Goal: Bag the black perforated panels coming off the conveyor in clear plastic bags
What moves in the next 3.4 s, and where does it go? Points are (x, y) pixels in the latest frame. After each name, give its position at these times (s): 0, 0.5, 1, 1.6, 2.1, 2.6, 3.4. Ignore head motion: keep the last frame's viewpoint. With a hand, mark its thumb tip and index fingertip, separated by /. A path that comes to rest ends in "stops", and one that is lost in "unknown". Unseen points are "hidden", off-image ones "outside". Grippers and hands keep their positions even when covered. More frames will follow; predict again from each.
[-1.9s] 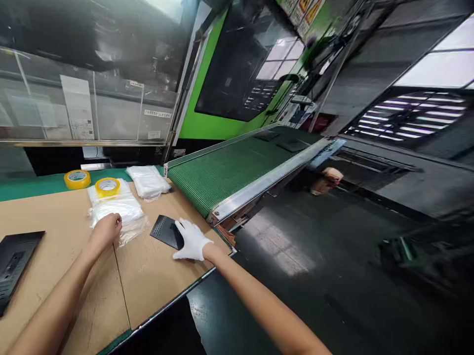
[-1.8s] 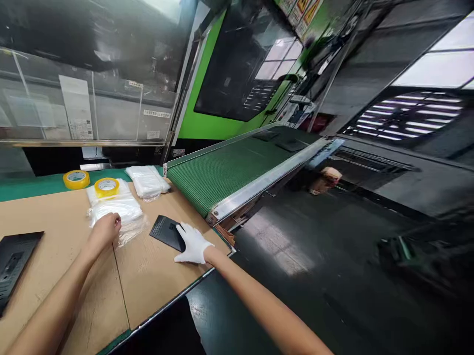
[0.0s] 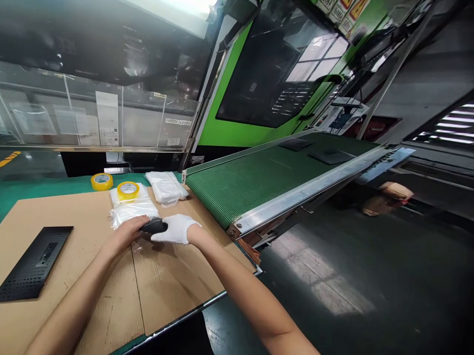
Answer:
black perforated panel: (153, 227) (127, 177) (143, 201) (144, 216) (140, 230) (121, 249) (83, 235)
black perforated panel: (39, 262) (39, 262) (39, 262) (39, 262) (39, 262) (39, 262) (20, 253)
clear plastic bag: (141, 226) (130, 191) (144, 226) (145, 235) (142, 236) (122, 252) (83, 239)
clear plastic bag: hidden (146, 239) (177, 220) stops
left hand: (140, 229)/(150, 221) (127, 198)/(124, 200) (132, 230)/(128, 214) (127, 226)/(131, 220) (118, 226)/(120, 216) (96, 218)/(106, 215) (46, 246)/outside
right hand: (153, 237)/(159, 228) (147, 269)/(146, 248) (163, 222)/(157, 216) (166, 226)/(161, 219) (168, 222)/(164, 222) (146, 224)/(145, 220) (86, 230)/(90, 222)

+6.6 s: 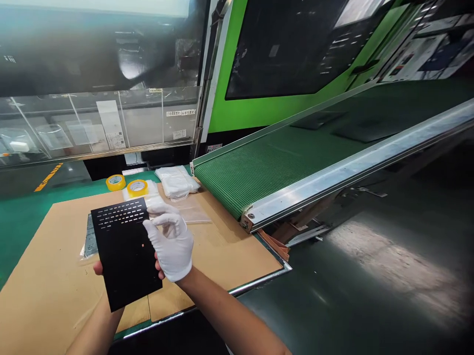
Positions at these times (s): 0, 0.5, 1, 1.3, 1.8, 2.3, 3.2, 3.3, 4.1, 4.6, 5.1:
black perforated panel: (127, 252) (169, 217) (210, 220) (202, 221) (166, 229) (194, 233) (196, 236) (196, 236) (193, 232) (204, 255) (197, 270)
clear plastic bag: (191, 211) (191, 211) (183, 217) (173, 237) (133, 261) (134, 257) (133, 260) (135, 259) (141, 262) (147, 252) (147, 250)
left hand: (92, 270)/(160, 242) (158, 229)/(169, 217) (181, 231)/(186, 226) (161, 251)/(166, 254) (152, 298)/(154, 279) (154, 279)/(154, 284) (162, 281)/(156, 278) (159, 275)/(157, 281) (156, 269)/(152, 276) (165, 265)/(163, 267) (161, 270)/(162, 271)

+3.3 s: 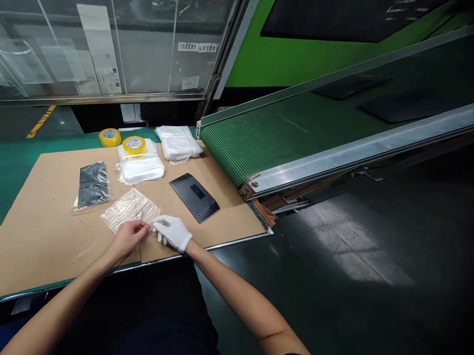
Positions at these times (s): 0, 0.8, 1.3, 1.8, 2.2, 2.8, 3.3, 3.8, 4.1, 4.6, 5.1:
black perforated panel: (194, 197) (192, 193) (201, 214) (192, 227) (184, 225) (169, 220) (144, 204) (134, 203) (136, 217) (122, 214) (120, 214)
clear plastic bag: (131, 213) (137, 215) (143, 208) (143, 207) (138, 206) (135, 204) (146, 220) (139, 214) (139, 218) (126, 217) (125, 215)
left hand: (154, 228)/(152, 232) (151, 223)/(147, 228) (160, 220)/(158, 222) (156, 224)/(157, 225) (159, 219)/(158, 221) (146, 224)/(159, 210) (145, 209)/(147, 212) (128, 195)/(138, 195) (115, 188)/(132, 184) (98, 191)/(122, 186) (93, 183)/(115, 188)
right hand: (151, 224)/(152, 226) (178, 215)/(184, 203) (214, 235)/(201, 211) (210, 248)/(196, 221) (195, 245)/(188, 218) (172, 240)/(171, 219) (165, 213)/(163, 195) (163, 193)/(163, 193) (165, 185)/(155, 188) (145, 203)/(147, 191) (149, 185)/(142, 192)

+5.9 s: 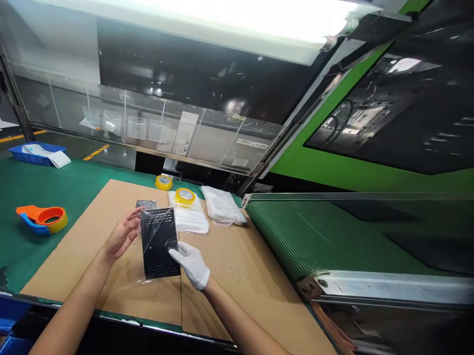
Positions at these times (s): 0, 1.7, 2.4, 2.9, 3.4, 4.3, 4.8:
black perforated panel: (160, 243) (147, 215) hidden hidden (124, 195) stops
black perforated panel: (433, 252) (433, 252) (433, 252) (458, 261) (397, 215) (220, 284) (220, 284)
clear plastic bag: (159, 247) (147, 217) hidden hidden (122, 197) stops
left hand: (139, 214)/(144, 208) (150, 233)/(142, 213) unknown

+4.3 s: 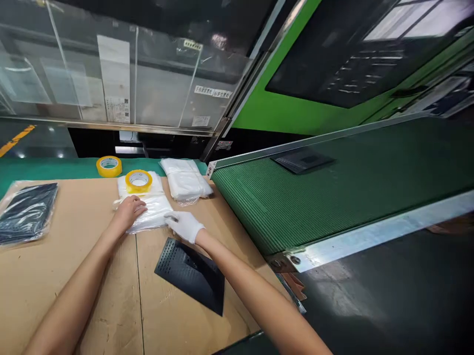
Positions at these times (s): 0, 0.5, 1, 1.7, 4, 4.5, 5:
black perforated panel: (191, 275) (191, 275) (191, 275) (191, 275) (153, 191) (156, 174) (114, 211)
clear plastic bag: (145, 211) (142, 211) (141, 212) (144, 211) (137, 210) (153, 199) (129, 256)
left hand: (145, 207)/(146, 207) (143, 203)/(144, 201) (145, 205)/(141, 209) (134, 211)/(143, 209) (135, 200)/(142, 193) (144, 201)/(146, 199) (111, 263)/(124, 238)
right hand: (167, 219)/(162, 217) (144, 202)/(144, 213) (141, 199)/(144, 212) (163, 218)/(162, 211) unknown

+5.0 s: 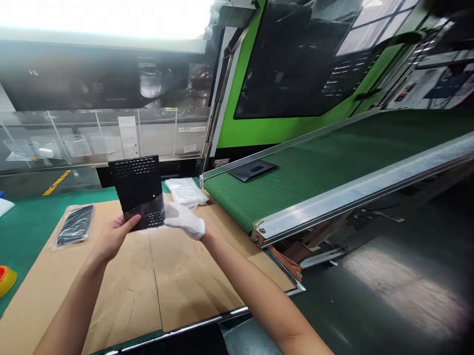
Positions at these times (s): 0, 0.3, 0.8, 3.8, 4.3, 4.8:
black perforated panel: (139, 192) (156, 194) (141, 212) (114, 222) hidden hidden
black perforated panel: (253, 170) (253, 170) (253, 170) (229, 165) (133, 269) (135, 275)
clear plastic bag: (147, 216) (152, 221) (142, 232) (114, 223) hidden hidden
left hand: (139, 216)/(144, 215) (138, 228)/(143, 223) (123, 221)/(132, 219) (136, 232)/(136, 226) (96, 258)/(151, 233) (104, 265)/(145, 232)
right hand: (161, 218)/(155, 208) (157, 223)/(154, 215) (162, 215)/(161, 217) (233, 173)/(236, 174) (161, 266)/(168, 269) (155, 239)/(167, 242)

